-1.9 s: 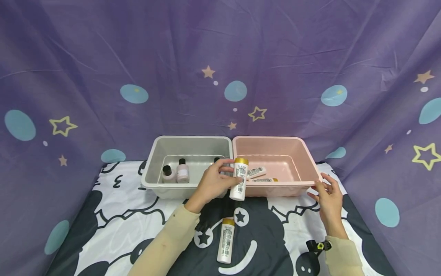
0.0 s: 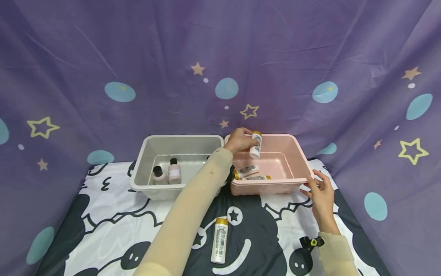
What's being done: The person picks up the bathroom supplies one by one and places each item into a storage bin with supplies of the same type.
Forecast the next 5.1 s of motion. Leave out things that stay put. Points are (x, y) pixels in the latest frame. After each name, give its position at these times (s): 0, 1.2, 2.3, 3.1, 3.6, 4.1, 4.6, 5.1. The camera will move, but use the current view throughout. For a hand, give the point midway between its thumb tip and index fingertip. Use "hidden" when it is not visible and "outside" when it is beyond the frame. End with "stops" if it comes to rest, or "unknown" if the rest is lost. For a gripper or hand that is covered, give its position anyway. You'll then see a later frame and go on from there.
white bottle with gold cap: (256, 145) (246, 172) stops
white bottle with gold cap: (220, 241) (220, 241) (220, 241) (219, 242) (219, 242) (221, 242) (221, 242) (228, 227)
left hand: (252, 139) (241, 144) (213, 207) (212, 230) (215, 231) (217, 231) (218, 230) (222, 213)

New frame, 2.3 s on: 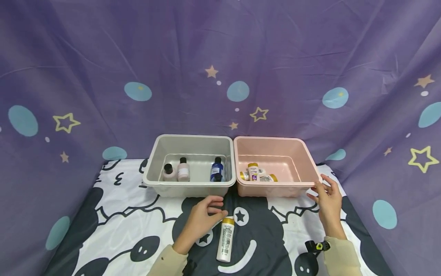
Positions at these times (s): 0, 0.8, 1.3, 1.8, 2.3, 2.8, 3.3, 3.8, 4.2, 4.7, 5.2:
white bottle with gold cap: (226, 239) (225, 240) (226, 240) (227, 240) (228, 240) (235, 225) (242, 194) (256, 162) (264, 149) (268, 145) (265, 148)
left hand: (220, 205) (219, 229) (222, 230) (224, 229) (224, 229) (230, 212) (238, 183) (251, 151) (261, 139) (264, 138) (261, 142)

